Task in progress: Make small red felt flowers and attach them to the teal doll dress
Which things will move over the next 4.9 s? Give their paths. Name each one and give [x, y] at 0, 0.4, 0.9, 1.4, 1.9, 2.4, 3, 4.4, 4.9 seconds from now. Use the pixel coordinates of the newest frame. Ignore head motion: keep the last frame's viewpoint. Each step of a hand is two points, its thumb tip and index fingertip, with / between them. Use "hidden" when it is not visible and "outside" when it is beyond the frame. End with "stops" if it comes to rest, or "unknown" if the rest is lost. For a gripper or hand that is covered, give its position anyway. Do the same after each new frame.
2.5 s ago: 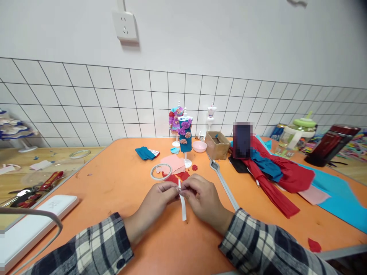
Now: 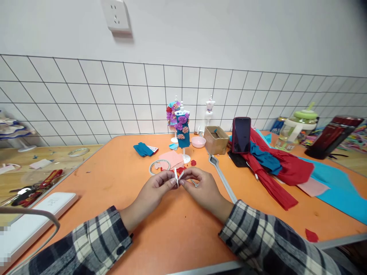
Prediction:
left hand: [178, 180]/[178, 182] [177, 181]/[178, 182] [176, 181]/[176, 181] [180, 182]/[180, 185] [181, 185]/[180, 192] [180, 181]/[182, 183] [180, 183]/[180, 188] [180, 181]/[183, 181] [175, 176]/[176, 175]
right hand: [181, 182]/[180, 181] [180, 183]/[181, 179] [182, 184]/[186, 174] [181, 184]/[189, 179] [179, 186]/[180, 187] [179, 185]/[182, 176] [180, 185]/[181, 185] [183, 180]/[181, 171] [184, 178]/[183, 167]

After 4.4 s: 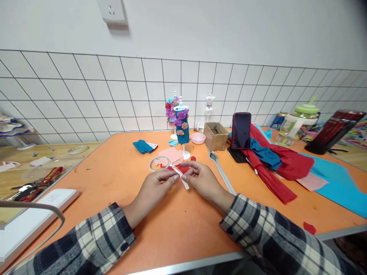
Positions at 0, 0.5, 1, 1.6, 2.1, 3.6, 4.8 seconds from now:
white double-sided tape strip: [181, 176] [181, 172] [179, 177] [179, 182] [179, 176] [176, 172] [175, 171]
left hand: [180, 177]/[183, 176] [174, 171]/[176, 171] [178, 177]/[178, 179] [180, 180]/[180, 179] [180, 175]/[180, 179] [179, 177]/[176, 173] [178, 176]/[174, 173]
right hand: [182, 176]/[180, 167] [183, 174]/[182, 162] [179, 178]/[179, 168] [181, 179]/[178, 181] [179, 177]/[180, 174] [184, 180]/[181, 169] [180, 178]/[183, 171]

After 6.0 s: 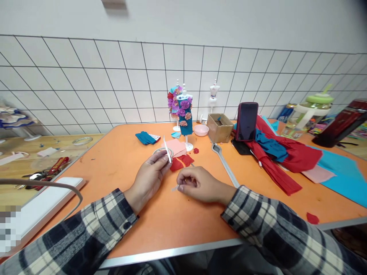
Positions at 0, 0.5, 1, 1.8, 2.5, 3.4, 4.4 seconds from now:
white double-sided tape strip: [167, 151] [177, 156] [181, 159] [178, 162] [182, 174] [182, 174] [190, 189]
narrow white tape piece: [177, 187] [222, 158] [226, 158] stops
short white tape piece: hidden hidden hidden hidden hidden [193, 175] [219, 148]
left hand: [169, 158]/[168, 152] [175, 162]/[176, 156] [178, 165]/[180, 160] [179, 166]/[176, 169] [183, 178]/[181, 180] [184, 179]/[184, 180] [194, 190]/[187, 193]
right hand: [180, 185]/[183, 186] [215, 156]/[228, 161] [219, 161]/[230, 161] unknown

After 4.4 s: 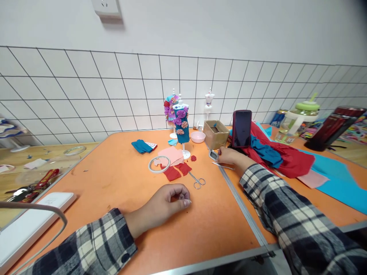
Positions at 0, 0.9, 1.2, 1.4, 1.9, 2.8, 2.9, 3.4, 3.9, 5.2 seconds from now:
white double-sided tape strip: [189, 201] [185, 170] [185, 173] [184, 173] [184, 179] [181, 180] [181, 179] [183, 181] stops
short white tape piece: [217, 155] [220, 161] [222, 164] stops
left hand: [193, 203]/[186, 205] [174, 179]/[181, 167] [178, 177]/[182, 173] [177, 173]/[177, 176] [184, 183]/[188, 185] [180, 185]/[186, 186] [181, 183]/[187, 184] [183, 183]/[186, 190] [181, 187]/[185, 191] [182, 187]/[187, 192]
right hand: [217, 163]/[219, 156] [192, 178]/[189, 174] [193, 172]/[194, 175] [194, 166]/[197, 170] [187, 177]/[186, 180] [188, 181]/[183, 180] [187, 182]/[183, 179] [188, 179]/[184, 179] [187, 184]/[183, 184] [189, 185]/[187, 185]

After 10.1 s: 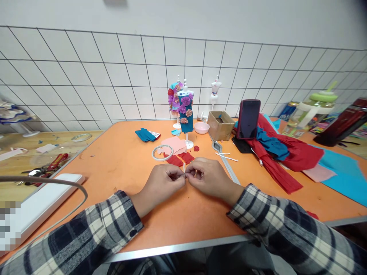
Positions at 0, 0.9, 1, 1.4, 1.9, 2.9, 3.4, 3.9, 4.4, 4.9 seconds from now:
white double-sided tape strip: [185, 173] [190, 174] [189, 174] [191, 176] [191, 178] [196, 179] [194, 179] [184, 169] [186, 169] [188, 164]
tape backing paper strip: hidden [192, 160] [193, 160] [193, 160] [221, 124] [221, 119] [221, 119] hidden hidden hidden
left hand: [181, 178]/[182, 186] [185, 179]/[190, 184] [185, 180]/[189, 184] [187, 183]/[189, 189] [187, 183]/[188, 189] [188, 187]/[191, 190] [189, 187]/[190, 190] [181, 173]/[180, 177] [181, 173]/[180, 178] [181, 162]/[177, 160]
right hand: [189, 175]/[187, 176] [195, 163]/[196, 162] [197, 161]/[198, 161] [198, 162]/[197, 163] [226, 128]/[225, 129] [224, 122]/[227, 123] [224, 121]/[226, 122] [193, 160]/[192, 157] [192, 166]/[187, 168] [194, 164]/[191, 166]

